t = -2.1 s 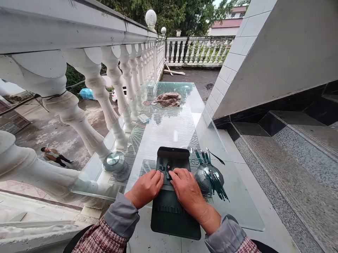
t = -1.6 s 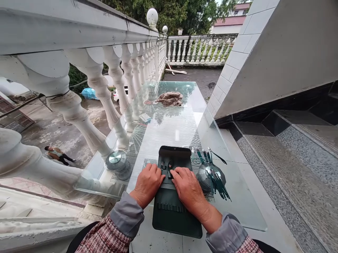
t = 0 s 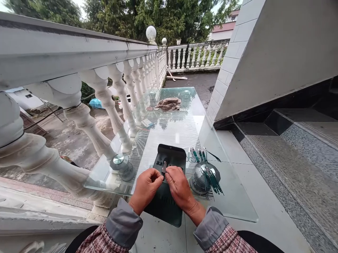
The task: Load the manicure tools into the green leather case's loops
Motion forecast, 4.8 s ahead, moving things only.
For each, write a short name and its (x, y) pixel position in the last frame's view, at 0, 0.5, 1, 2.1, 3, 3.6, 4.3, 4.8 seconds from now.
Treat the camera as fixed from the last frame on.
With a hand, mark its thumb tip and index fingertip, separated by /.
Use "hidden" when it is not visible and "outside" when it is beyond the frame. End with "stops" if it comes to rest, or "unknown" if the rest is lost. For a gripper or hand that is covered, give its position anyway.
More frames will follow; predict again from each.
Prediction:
green leather manicure case: (167, 184) (167, 182) (166, 185) (171, 176) stops
small silver nail clipper: (164, 172) (187, 153) (193, 152) (187, 153) stops
thin green manicure pick: hidden hidden hidden hidden hidden (208, 178) (167, 178) (160, 179)
left hand: (162, 176)/(160, 182) (177, 190)/(176, 181) (175, 233)/(182, 191) (187, 219)/(190, 188) (167, 182)/(171, 180) (162, 174)/(170, 173) (164, 175)/(164, 173) (155, 170)/(155, 171)
right hand: (167, 173)/(163, 171) (187, 159)/(185, 160) (196, 157)/(195, 153) (225, 163)/(222, 156) (213, 178)/(212, 183) (206, 180)/(214, 189) (171, 182)/(172, 188) (174, 175)/(173, 177)

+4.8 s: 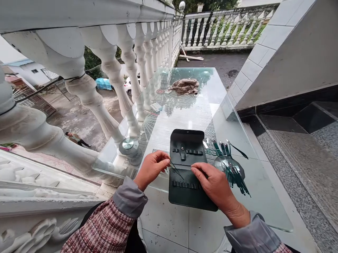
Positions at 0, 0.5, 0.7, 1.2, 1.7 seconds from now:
thin green manicure pick: (176, 171) (170, 167) (172, 170) (173, 176) (174, 179)
left hand: (171, 161)/(170, 161) (164, 159)/(169, 158) (165, 160)/(171, 160) (168, 163)/(177, 160) (169, 166)/(176, 166)
right hand: (194, 168)/(191, 170) (191, 171)/(189, 174) (190, 171)/(189, 174) (190, 171)/(189, 174) (186, 177)/(184, 176)

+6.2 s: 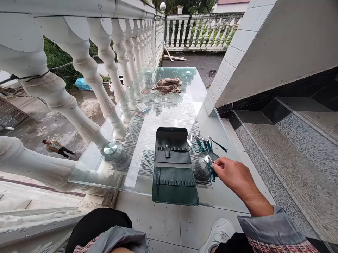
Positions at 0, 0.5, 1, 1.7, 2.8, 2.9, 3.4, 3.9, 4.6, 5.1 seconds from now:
slim green manicure tool: (211, 171) (211, 171) (212, 168) (201, 165) (174, 174) (170, 173) (163, 174) (162, 176) (160, 181) (159, 183)
right hand: (216, 166)/(217, 171) (215, 165)/(216, 171) (215, 164)/(217, 170) (199, 158)/(202, 164) (174, 160)/(177, 159) (170, 160)/(173, 159) (163, 161)/(165, 160) (164, 163)/(164, 162) (162, 167)/(162, 174) (163, 167)/(161, 175)

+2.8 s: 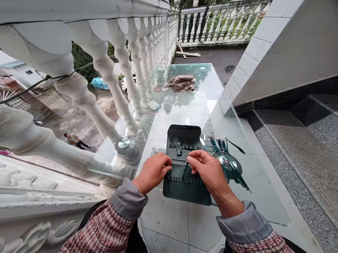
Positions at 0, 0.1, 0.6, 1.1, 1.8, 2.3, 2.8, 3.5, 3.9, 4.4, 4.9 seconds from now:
slim green manicure tool: (185, 171) (182, 170) (174, 170) (173, 172) (170, 177) (170, 179) (171, 182) stops
green manicure tool with silver tip: hidden hidden hidden hidden hidden hidden hidden (226, 169) (224, 170) (217, 158) (188, 162)
right hand: (187, 157)/(189, 156) (183, 157)/(185, 156) (175, 158)/(177, 157) (175, 159)/(175, 159) (173, 163)/(173, 169) (174, 163)/(173, 170) (180, 161)/(176, 164) (232, 167)/(232, 170) (229, 168)/(229, 174) (219, 162)/(219, 162) (185, 164)/(185, 153)

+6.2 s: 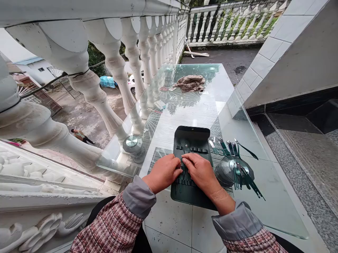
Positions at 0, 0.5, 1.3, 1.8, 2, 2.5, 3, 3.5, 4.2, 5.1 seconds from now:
green manicure tool with silver tip: (183, 173) (181, 177) (182, 177) stops
metal nail file with green handle: hidden hidden hidden hidden hidden (239, 176) (234, 170) (232, 168) (236, 170) (189, 171)
right hand: (185, 159)/(180, 159) (185, 163)/(181, 167) (189, 165)/(184, 165) (253, 168)/(253, 172) (245, 173)/(247, 177) (247, 173)/(247, 179) (244, 172)/(246, 179) (245, 175)/(242, 178) (239, 166)/(242, 171) (191, 160)/(190, 157)

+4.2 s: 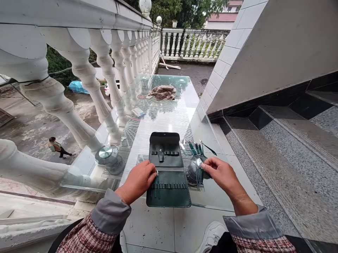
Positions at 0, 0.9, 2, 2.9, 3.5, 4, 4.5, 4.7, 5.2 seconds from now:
green leather manicure case: (167, 169) (167, 170) (167, 172) stops
metal nail file with green handle: (201, 169) (163, 176) (167, 176) (169, 180) (168, 182) (167, 188) (167, 193) stops
left hand: (154, 173)/(153, 177) (155, 175)/(153, 177) (156, 176)/(153, 177) (156, 178)/(153, 178) (156, 178)/(153, 178) (156, 178)/(153, 178) (157, 180)/(153, 179) (156, 179)/(152, 179) (156, 174)/(153, 177)
right hand: (202, 164)/(205, 168) (163, 165)/(163, 162) (166, 166)/(166, 164) (168, 169)/(169, 166) (167, 168)/(168, 171) (165, 174)/(166, 180) (165, 178)/(163, 175) (176, 169)/(174, 167) (214, 165)/(213, 168)

